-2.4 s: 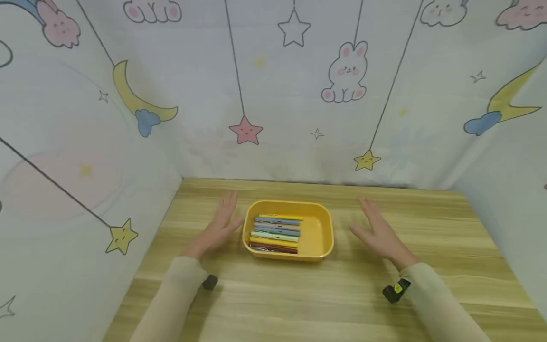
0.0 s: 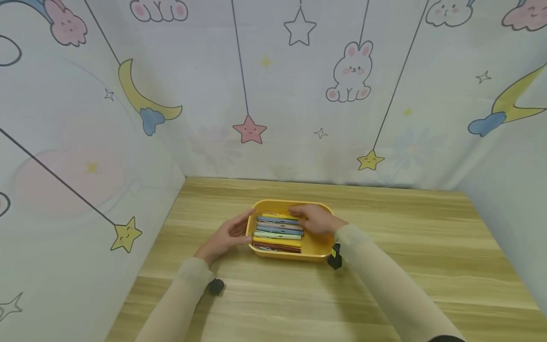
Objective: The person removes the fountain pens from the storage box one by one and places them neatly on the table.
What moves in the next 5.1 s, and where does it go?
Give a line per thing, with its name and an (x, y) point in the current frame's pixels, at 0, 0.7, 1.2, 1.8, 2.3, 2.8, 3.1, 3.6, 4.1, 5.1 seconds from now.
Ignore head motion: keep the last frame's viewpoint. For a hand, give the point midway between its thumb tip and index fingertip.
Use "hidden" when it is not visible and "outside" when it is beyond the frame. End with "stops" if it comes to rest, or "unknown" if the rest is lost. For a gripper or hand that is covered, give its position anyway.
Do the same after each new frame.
yellow fountain pen: (283, 216) (285, 217) (289, 218) (289, 218) (291, 219) (289, 215) (294, 218) (300, 210) (316, 206) (359, 205)
right hand: (289, 213) (290, 215) (290, 215) (289, 213) (291, 214) (294, 215) (297, 215) (305, 211) (320, 206) (358, 204)

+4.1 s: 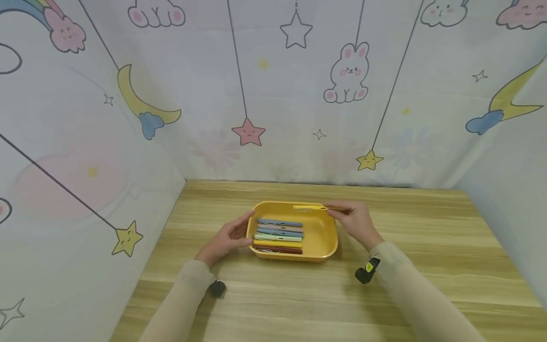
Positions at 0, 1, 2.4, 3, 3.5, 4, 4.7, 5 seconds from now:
yellow fountain pen: (315, 207) (359, 205) (359, 213) stops
right hand: (320, 207) (358, 204) (357, 211) (356, 210) (359, 205) (341, 199) (307, 202) (295, 208)

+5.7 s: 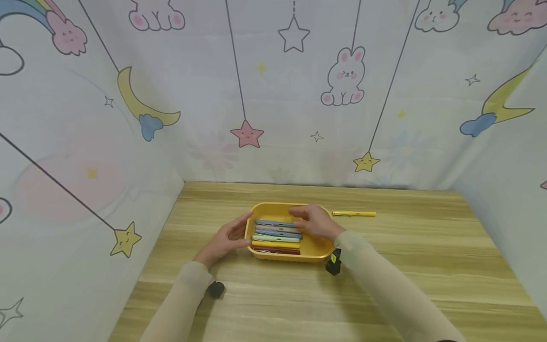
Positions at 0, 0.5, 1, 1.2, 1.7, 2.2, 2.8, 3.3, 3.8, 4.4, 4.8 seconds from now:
blue fountain pen: (279, 223) (279, 223) (279, 223) (280, 223) (282, 223) (284, 220) (288, 216) (296, 212) (313, 206) (339, 204) (352, 205)
right hand: (286, 216) (284, 219) (285, 221) (285, 222) (284, 220) (287, 216) (291, 212) (300, 211) (319, 205) (343, 202) (356, 203)

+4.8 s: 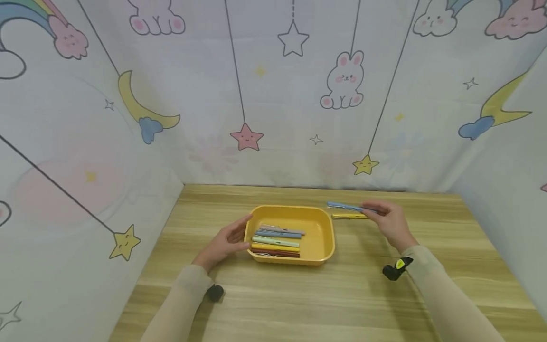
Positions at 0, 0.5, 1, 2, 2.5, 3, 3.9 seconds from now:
blue fountain pen: (351, 207) (355, 219) (356, 223) stops
right hand: (355, 205) (359, 216) (358, 220) (358, 222) (357, 222) (358, 221) (341, 209)

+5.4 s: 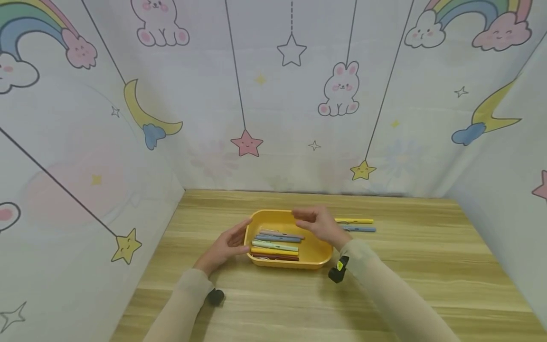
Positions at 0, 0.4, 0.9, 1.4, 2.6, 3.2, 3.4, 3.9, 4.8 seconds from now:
pale pink fountain pen: (282, 235) (282, 235) (282, 235) (282, 235) (284, 232) (286, 234) (287, 233) (285, 227) (294, 223)
right hand: (289, 216) (286, 221) (284, 229) (284, 230) (284, 230) (287, 229) (286, 230) (286, 227) (295, 220)

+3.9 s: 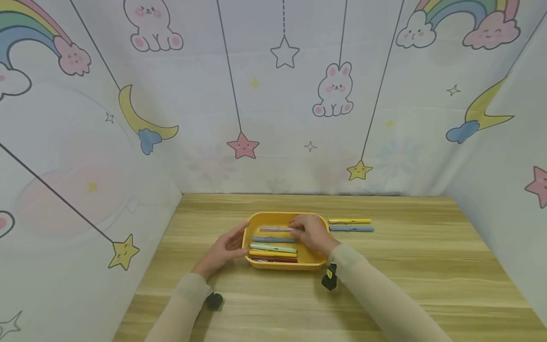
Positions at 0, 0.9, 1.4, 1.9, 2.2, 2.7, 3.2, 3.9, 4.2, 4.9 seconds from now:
pale pink fountain pen: (283, 229) (291, 224) (300, 219) (314, 220) (325, 220) (342, 219) (352, 224) (353, 235) stops
right hand: (284, 229) (293, 222) (303, 215) (317, 216) (327, 216) (345, 216) (357, 221) (353, 232) stops

